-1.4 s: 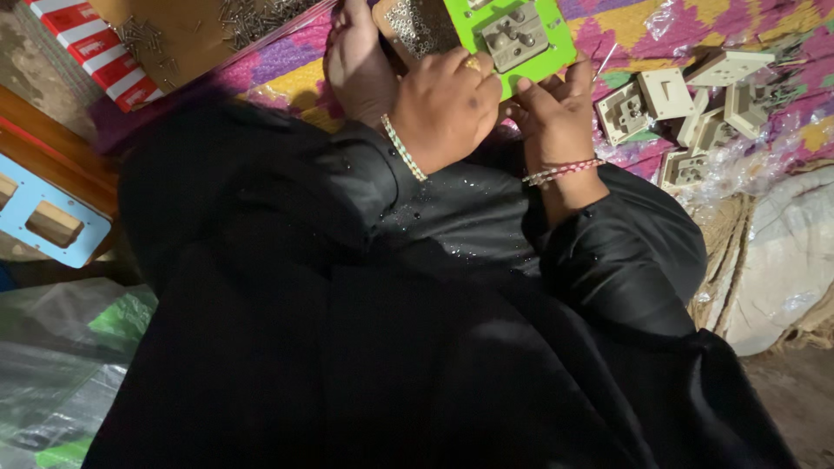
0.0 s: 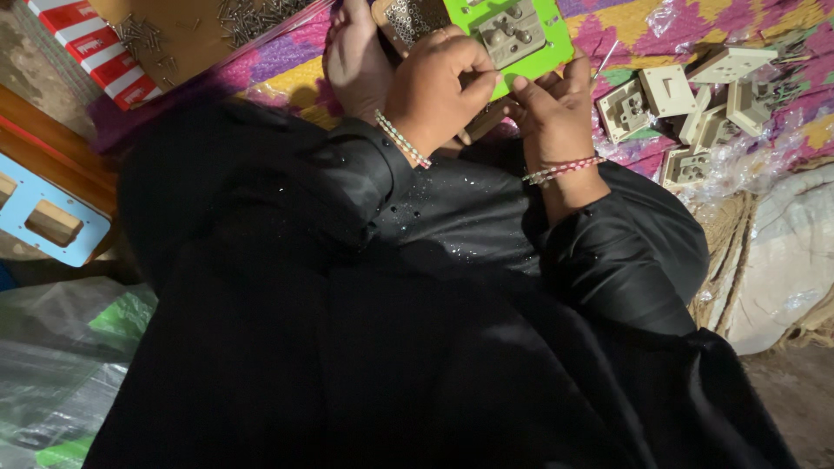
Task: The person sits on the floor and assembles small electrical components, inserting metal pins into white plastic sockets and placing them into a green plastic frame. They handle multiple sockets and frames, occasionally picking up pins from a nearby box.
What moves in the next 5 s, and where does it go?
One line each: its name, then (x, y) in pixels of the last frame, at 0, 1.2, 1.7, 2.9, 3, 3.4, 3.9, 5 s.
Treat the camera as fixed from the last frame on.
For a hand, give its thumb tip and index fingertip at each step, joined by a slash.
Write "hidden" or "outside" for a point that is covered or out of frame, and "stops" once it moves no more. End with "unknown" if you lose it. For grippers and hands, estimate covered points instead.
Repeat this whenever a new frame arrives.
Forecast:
left hand: (493, 75)/(478, 71) (493, 91)/(483, 82) (487, 73)/(478, 70) (477, 62)/(477, 54) (485, 70)/(473, 56) (474, 63)/(474, 55) (416, 21)/(416, 22) (438, 38)/(436, 29)

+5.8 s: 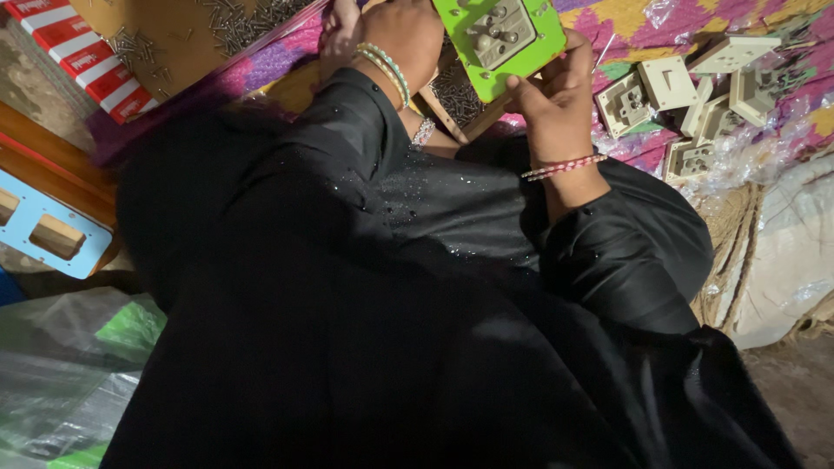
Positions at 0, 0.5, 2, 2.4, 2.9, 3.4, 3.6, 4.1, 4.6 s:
green switchboard plate with white sockets: (499, 31) (503, 33) (511, 44) (515, 41) stops
left hand: (425, 36)/(421, 30) (473, 18)/(471, 20) (512, 52)/(509, 39) (506, 56)/(514, 37) (508, 61)/(515, 46) (508, 52)/(512, 44) stops
right hand: (512, 80)/(545, 37) (509, 83)/(541, 45) (498, 100)/(526, 62) stops

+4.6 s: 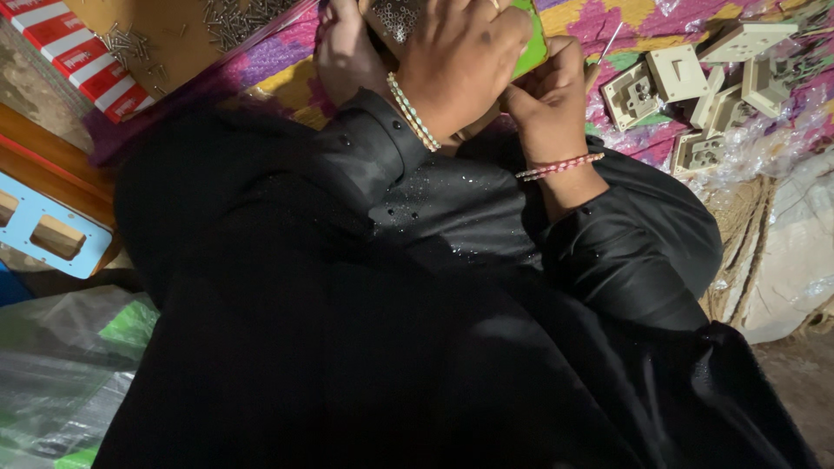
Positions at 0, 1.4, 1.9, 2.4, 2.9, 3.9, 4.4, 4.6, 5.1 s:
green switchboard plate with white sockets: (519, 26) (518, 24) (520, 28) (523, 31) (522, 29) (519, 28) (523, 26) (522, 23) outside
left hand: (511, 41)/(516, 30) (512, 47)/(518, 39) (513, 47)/(517, 38) (500, 46)/(519, 36) (503, 51)/(519, 42) (501, 61)/(517, 49) (503, 62)/(521, 45) (511, 50)/(512, 42) outside

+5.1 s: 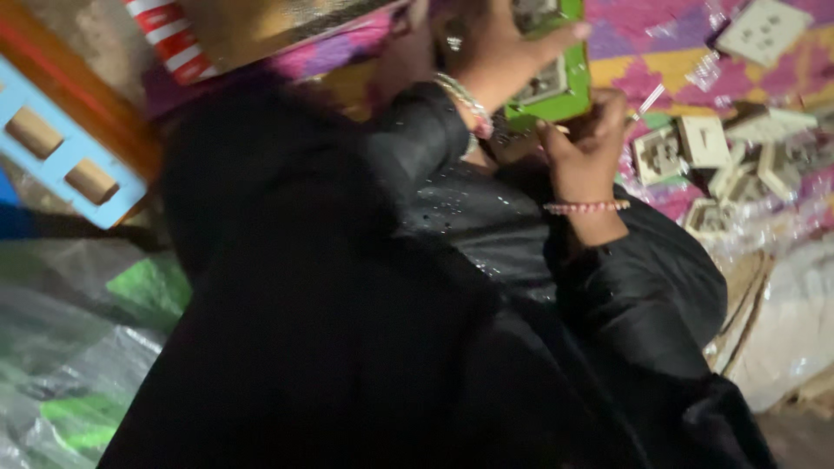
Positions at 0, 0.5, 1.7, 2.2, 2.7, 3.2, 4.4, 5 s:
green switchboard plate with white sockets: (547, 46) (544, 17) (542, 19) (578, 73) (602, 98) (468, 259) (425, 206) (398, 166)
orange-brown wooden switchboard box: hidden hidden (666, 355) (666, 355) (666, 355) (666, 355) hidden (773, 320)
left hand: (576, 31)/(541, 8) (584, 36)/outside (501, 94)/(486, 13) (475, 170)/(469, 161) (491, 143)/(503, 130) (437, 279)/(524, 210) (430, 234)/(488, 182) (408, 185)/(453, 129)
right hand: (542, 122)/(579, 96) (557, 128)/(575, 95) (472, 142)/(518, 64) (535, 181)/(555, 114) (506, 218)/(579, 154) (506, 314)/(526, 279) (693, 288)/(674, 275) (732, 303)/(740, 298)

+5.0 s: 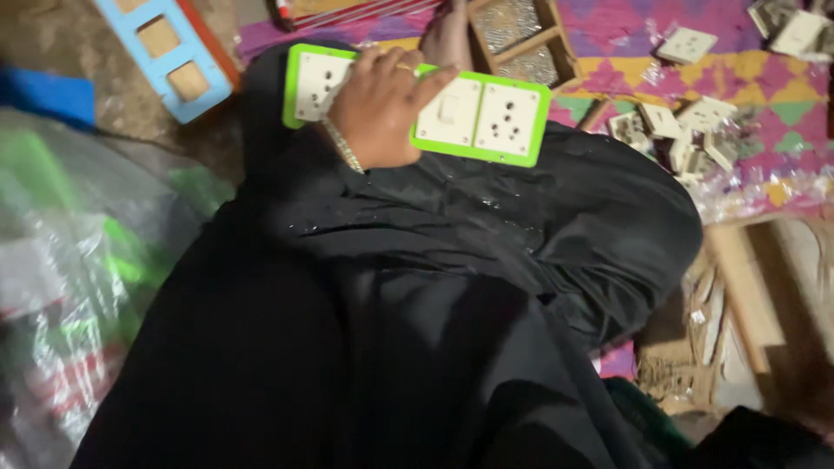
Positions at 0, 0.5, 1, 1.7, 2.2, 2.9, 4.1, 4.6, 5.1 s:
green switchboard plate with white sockets: (414, 104) (430, 25) (471, 24) (603, 72) (605, 68) (576, 68) outside hidden hidden
orange-brown wooden switchboard box: (771, 306) (662, 72) (559, 75) hidden hidden hidden outside hidden hidden
left hand: (421, 130)/(452, 65) (419, 78)/outside (452, 75)/outside (545, 123)/(601, 48) (544, 127)/(599, 49) (532, 115)/(579, 33) outside unknown
right hand: (734, 306)/(741, 302) (740, 123)/(756, 107) (600, 78)/(608, 65) (710, 39)/(673, 42) (706, 33)/(670, 36) (662, 39)/(655, 32) (640, 53)/(658, 37) (616, 70)/(625, 51) (615, 85)/(619, 69)

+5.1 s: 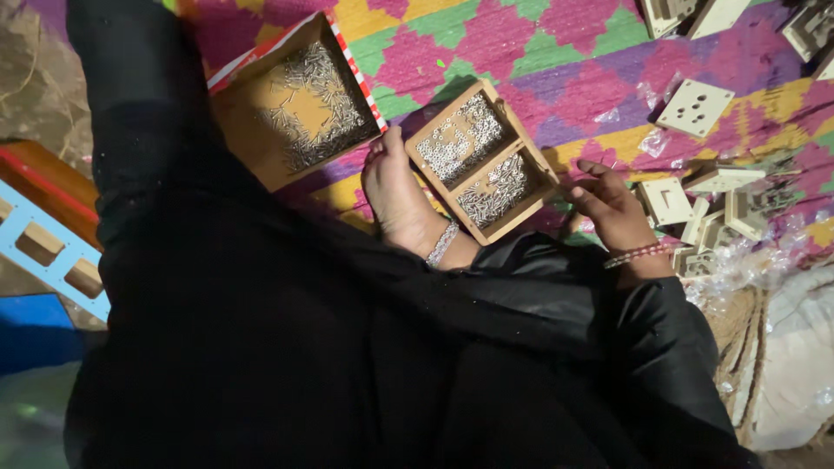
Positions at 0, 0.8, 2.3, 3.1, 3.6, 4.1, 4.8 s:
left hand: outside (412, 300)/(415, 275) (212, 227)/(164, 225) (192, 232)/(107, 245) (359, 264)/(353, 254) (474, 312)/(461, 310) (471, 289)/(470, 289)
right hand: (574, 193)/(576, 164) (550, 202)/(568, 168) (470, 317)/(468, 292) (487, 320)/(490, 297) (511, 318)/(516, 291) (716, 219)/(744, 207) (729, 192)/(749, 192)

